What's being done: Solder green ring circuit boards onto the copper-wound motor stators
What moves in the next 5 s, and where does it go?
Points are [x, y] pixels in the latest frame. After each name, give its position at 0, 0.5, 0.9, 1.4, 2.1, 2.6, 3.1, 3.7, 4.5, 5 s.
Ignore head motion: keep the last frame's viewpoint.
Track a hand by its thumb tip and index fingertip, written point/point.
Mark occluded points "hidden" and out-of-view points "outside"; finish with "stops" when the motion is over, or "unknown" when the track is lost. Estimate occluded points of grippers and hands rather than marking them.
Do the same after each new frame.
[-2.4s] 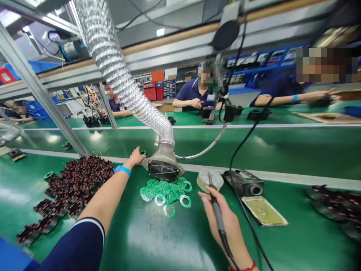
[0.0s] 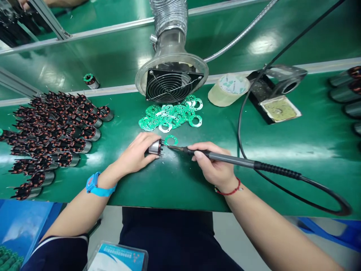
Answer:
soldering iron: [226, 158] [226, 158] [225, 157] [209, 161] [212, 175] [185, 162] [186, 164] [163, 156] [183, 158] [183, 160]
copper-wound motor stator: [155, 148] [156, 148] [156, 148] [156, 150] [146, 162] [157, 160] [159, 160] [152, 152] [159, 154] [158, 152]
green ring circuit board: [171, 141] [171, 141] [171, 141] [171, 141] [179, 150] [169, 164] [176, 161] [158, 148] [164, 153] [161, 149]
left hand: [159, 155]/[163, 139] [159, 154]/[163, 139] [159, 155]/[164, 140] [159, 154]/[164, 140] [153, 175]/[156, 149] [161, 168]/[166, 152] [151, 158]/[152, 161] [154, 155]/[158, 146] [162, 159]/[169, 148] [163, 155]/[168, 139]
right hand: [194, 151]/[187, 150] [195, 151]/[188, 150] [194, 151]/[188, 149] [187, 151]/[185, 139] [183, 161]/[198, 145] [165, 156]/[167, 138] [169, 168]/[173, 148] [156, 153]/[150, 139] [171, 155]/[172, 139] [170, 157]/[170, 141]

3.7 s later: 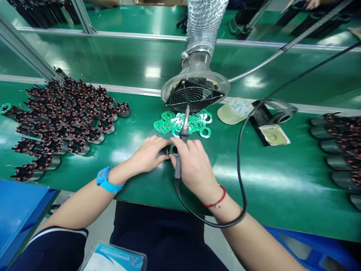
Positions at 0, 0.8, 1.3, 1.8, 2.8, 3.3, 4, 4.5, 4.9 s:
soldering iron: [180, 157] [197, 162] [197, 164] [185, 157] [223, 171] [189, 160] [188, 158] [185, 164] [220, 164]
left hand: [167, 156]/[172, 148] [176, 160]/[184, 151] [178, 157]/[185, 142] [158, 149]/[161, 152] [164, 147]/[163, 150] [163, 149]/[163, 151] [167, 147]/[165, 146] [164, 145]/[164, 147] [161, 144]/[161, 146]
right hand: [173, 153]/[169, 140] [184, 158]/[189, 143] [183, 159]/[187, 145] [171, 154]/[171, 140] [199, 164]/[192, 158] [176, 158]/[174, 141] [172, 155]/[175, 137] [174, 156]/[168, 143] [201, 158]/[197, 147]

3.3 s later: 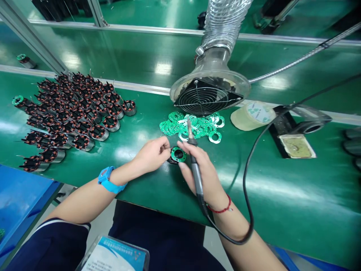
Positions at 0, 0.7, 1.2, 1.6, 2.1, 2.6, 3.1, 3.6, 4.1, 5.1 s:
soldering iron: [195, 167] [194, 164] [190, 171] [230, 176] [227, 177] [194, 159] [190, 169] [202, 175] [227, 185] [202, 165]
left hand: [168, 152]/[167, 153] [171, 150]/[170, 149] [169, 147]/[168, 149] [165, 146]/[166, 149] [165, 145]/[166, 148] [170, 148]/[170, 142] [173, 151]/[171, 153] [169, 149]/[168, 152] [167, 149]/[167, 152] [178, 164]/[177, 144]
right hand: [181, 163]/[180, 144] [177, 159]/[182, 141] [178, 161]/[173, 147] [208, 166]/[205, 154] [205, 166]/[203, 154] [177, 157]/[184, 137] [173, 164]/[177, 145] [187, 161]/[187, 146] [200, 172]/[196, 164] [183, 154]/[191, 139]

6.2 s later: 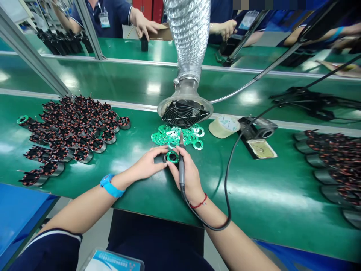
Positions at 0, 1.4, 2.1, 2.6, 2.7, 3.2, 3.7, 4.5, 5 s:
soldering iron: [182, 167] [220, 147] [206, 149] [194, 174] [203, 185] [222, 187] [221, 186] [219, 187] [217, 190]
copper-wound motor stator: [171, 157] [134, 101] stops
green ring circuit board: [173, 157] [136, 100] stops
copper-wound motor stator: [124, 123] [124, 122] [148, 156] [160, 162] [163, 165] stops
green ring circuit board: [197, 145] [197, 145] [198, 143] [175, 161] stops
left hand: [168, 165]/[171, 152] [128, 109]/[126, 110] [141, 163]/[141, 146] [158, 169]/[164, 158] [160, 171]/[168, 162] [166, 170]/[169, 158] stops
right hand: [168, 162]/[175, 148] [211, 141]/[212, 134] [200, 149]/[203, 136] [185, 167]/[180, 154] [188, 171]/[184, 159] [199, 177]/[193, 173] [199, 176]/[194, 173] [197, 177]/[192, 171] [197, 177]/[196, 169]

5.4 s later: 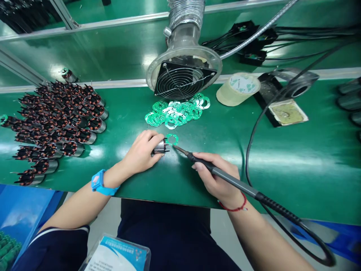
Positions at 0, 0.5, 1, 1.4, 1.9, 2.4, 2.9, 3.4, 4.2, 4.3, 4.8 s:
soldering iron: [223, 175] [221, 173] [221, 179] [222, 181] [185, 155] [196, 154] [187, 159] [192, 160] [179, 155] [182, 161] [187, 157]
copper-wound motor stator: [160, 147] [161, 147] [161, 147] [161, 146] [135, 128] [157, 147] [163, 153] [167, 154] [164, 147] [162, 149] [165, 150]
green ring circuit board: [173, 139] [173, 139] [173, 139] [173, 139] [176, 139] [180, 139] [168, 152] [181, 156] [168, 145] [168, 147] [166, 151]
left hand: [162, 151]/[165, 139] [162, 151]/[166, 139] [163, 151]/[168, 138] [163, 152]/[167, 139] [144, 134]/[134, 121] [163, 157]/[158, 138] [160, 155]/[162, 152] [156, 157]/[155, 162] [159, 153]/[165, 142] [168, 156]/[169, 143] [167, 155]/[176, 149]
right hand: [195, 163]/[191, 157] [194, 162]/[190, 157] [196, 165]/[193, 158] [196, 164]/[195, 156] [176, 154]/[175, 145] [174, 149]/[189, 133] [169, 157]/[177, 140] [173, 161]/[180, 143] [165, 153]/[167, 137] [173, 155]/[169, 139] [174, 153]/[179, 137]

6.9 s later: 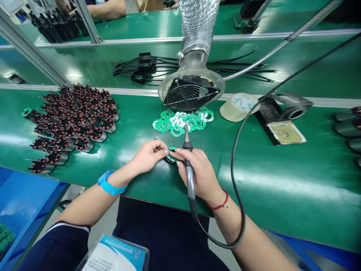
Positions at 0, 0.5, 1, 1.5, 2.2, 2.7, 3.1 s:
soldering iron: [189, 172] [226, 173] [204, 165] [188, 159] [183, 170] [214, 169] [218, 174]
left hand: [168, 152]/[166, 154] [165, 149]/[163, 151] [166, 149]/[163, 151] [167, 153]/[167, 149] [167, 152]/[165, 154] [161, 150]/[162, 152] [161, 149]/[162, 152]
right hand: [179, 161]/[174, 149] [206, 166]/[197, 157] unknown

